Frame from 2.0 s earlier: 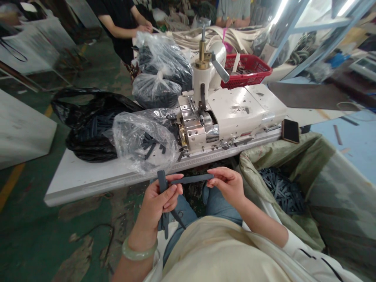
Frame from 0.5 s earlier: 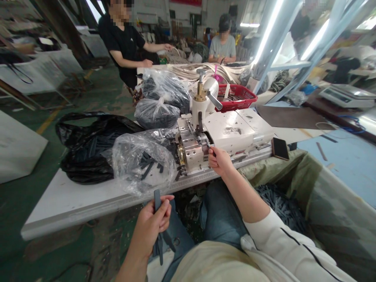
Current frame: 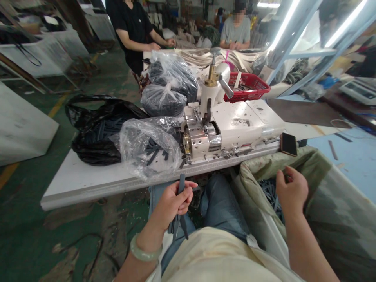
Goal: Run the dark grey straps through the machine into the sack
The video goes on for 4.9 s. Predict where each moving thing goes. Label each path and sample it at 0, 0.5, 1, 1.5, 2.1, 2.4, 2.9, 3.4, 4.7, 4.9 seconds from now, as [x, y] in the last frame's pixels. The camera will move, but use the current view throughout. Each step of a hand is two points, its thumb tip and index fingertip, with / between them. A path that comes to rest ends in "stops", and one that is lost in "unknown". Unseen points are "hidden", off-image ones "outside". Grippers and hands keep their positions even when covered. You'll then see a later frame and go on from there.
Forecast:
dark grey strap: hidden [185, 197] [197, 184] [199, 188] [200, 192] [194, 183] [202, 181] [196, 199] [197, 199] [204, 186]
small bunch of dark grey straps: [180, 207] [175, 230] [175, 223] [174, 211] [176, 207] [172, 204] [171, 206] [171, 203] [172, 202] [169, 202]
left hand: [195, 189]/[196, 187] [184, 189]/[194, 199] [186, 191]/[189, 198] [186, 190]/[187, 189] [189, 191]/[188, 187] [185, 187]/[184, 181] [182, 188]/[182, 182] [181, 185]/[181, 183] [184, 186]/[180, 190] [181, 182]/[180, 182]
right hand: [274, 170]/[280, 167] [194, 182]/[192, 183] [211, 177]/[210, 175] [213, 188]/[212, 180] [215, 197]/[202, 182] [199, 187]/[202, 200] [200, 177]/[199, 192] [191, 193]/[189, 206] [194, 190]/[190, 205] [198, 177]/[197, 184]

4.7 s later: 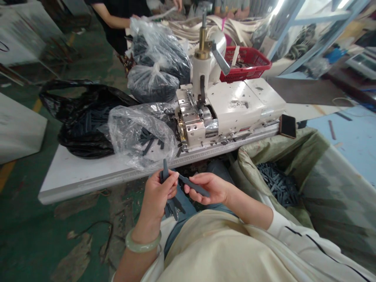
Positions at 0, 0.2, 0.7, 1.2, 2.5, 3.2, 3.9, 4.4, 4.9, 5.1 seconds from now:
dark grey strap: [193, 186] [200, 173] [202, 121] [228, 123] hidden hidden hidden hidden hidden hidden
dark grey strap: hidden hidden hidden hidden [200, 166] [193, 165] [199, 136] [203, 120] hidden hidden
small bunch of dark grey straps: [168, 190] [165, 190] [159, 192] [159, 193] [182, 207] [177, 204] [175, 199] [172, 199] [173, 198] [185, 199]
left hand: [179, 174]/[175, 178] [176, 170]/[176, 170] [169, 170]/[170, 172] [164, 169]/[170, 172] [195, 180]/[194, 186] [190, 178]/[192, 184] [188, 180]/[189, 181] [184, 178]/[185, 180] [167, 162]/[189, 178] [176, 161]/[202, 181]
right hand: [190, 177]/[187, 192] [194, 164]/[193, 171] [202, 120]/[202, 129] [232, 124]/[227, 132] [203, 162]/[197, 164] [192, 159]/[189, 164] [199, 136]/[198, 144] [203, 118]/[206, 127] [277, 158]/[282, 157] [239, 162]/[235, 159]

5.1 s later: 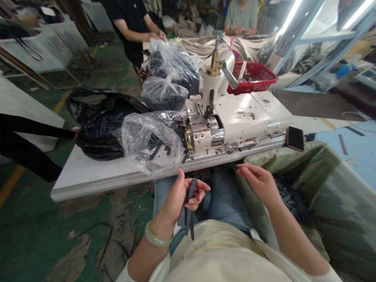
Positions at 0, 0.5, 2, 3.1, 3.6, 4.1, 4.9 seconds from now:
dark grey strap: hidden [187, 200] [197, 193] [208, 140] [212, 129] hidden hidden
small bunch of dark grey straps: [190, 207] [183, 227] [182, 206] [170, 196] [169, 199] [176, 199] [182, 224]
left hand: [183, 167]/[207, 190] [187, 179]/[198, 201] [183, 179]/[185, 179] [180, 177]/[181, 178] [176, 176]/[176, 179] [162, 168]/[190, 176] [175, 175]/[199, 181]
right hand: [245, 172]/[240, 169] [192, 197]/[190, 202] [212, 184]/[201, 198] [211, 143]/[210, 151] [213, 128]/[214, 137] [284, 171]/[290, 174] [204, 178]/[208, 180]

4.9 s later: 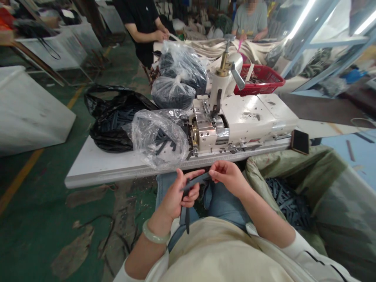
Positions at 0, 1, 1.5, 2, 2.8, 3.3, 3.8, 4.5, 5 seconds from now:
dark grey strap: [196, 181] [216, 129] [220, 126] hidden hidden hidden hidden hidden hidden
dark grey strap: hidden hidden hidden hidden [192, 189] [207, 178] [210, 178] [213, 178] [212, 172]
small bunch of dark grey straps: [186, 213] [179, 192] [178, 191] [183, 189] [169, 202] [183, 200] [187, 204] [190, 202] [191, 193]
left hand: [182, 167]/[203, 175] [186, 170]/[184, 164] [184, 169]/[182, 165] [171, 160]/[192, 162] [173, 169]/[181, 177] [202, 189]/[197, 201] [206, 194]/[207, 194] [209, 192]/[202, 194] [209, 189]/[205, 191]
right hand: [208, 173]/[212, 175] [218, 132]/[219, 144] [221, 124]/[221, 133] unknown

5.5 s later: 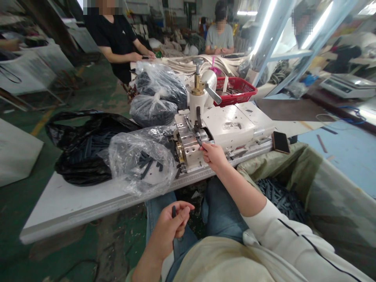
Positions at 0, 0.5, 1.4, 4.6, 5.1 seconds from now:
small bunch of dark grey straps: [175, 221] [171, 217] [186, 212] hidden hidden
clear plastic bag of straps: [142, 163] [142, 163] [142, 163] [149, 164] [148, 170]
left hand: [191, 207]/[193, 209] [155, 190]/[181, 188] [178, 201]/[180, 197] [156, 136]/[155, 134] [143, 150]/[143, 148]
right hand: [200, 141]/[204, 149] [278, 174]/[274, 181] [192, 227]/[189, 236] unknown

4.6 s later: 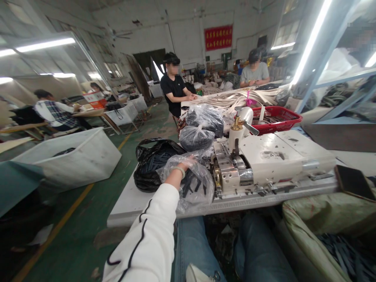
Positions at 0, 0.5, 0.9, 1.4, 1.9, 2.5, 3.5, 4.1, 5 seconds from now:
clear plastic bag of straps: [190, 182] [188, 186] [186, 183] [188, 182] [190, 172] [185, 178] stops
thick bunch of dark grey straps: hidden hidden hidden hidden hidden hidden [207, 201] [188, 181] [186, 195]
left hand: [198, 157]/[196, 156] [187, 168]/[186, 166] [179, 178]/[175, 172] [173, 171]/[171, 172] [170, 162]/[176, 160] [169, 177]/[172, 176] [168, 207]/[188, 197] [196, 187]/[192, 180] [195, 200]/[194, 199]

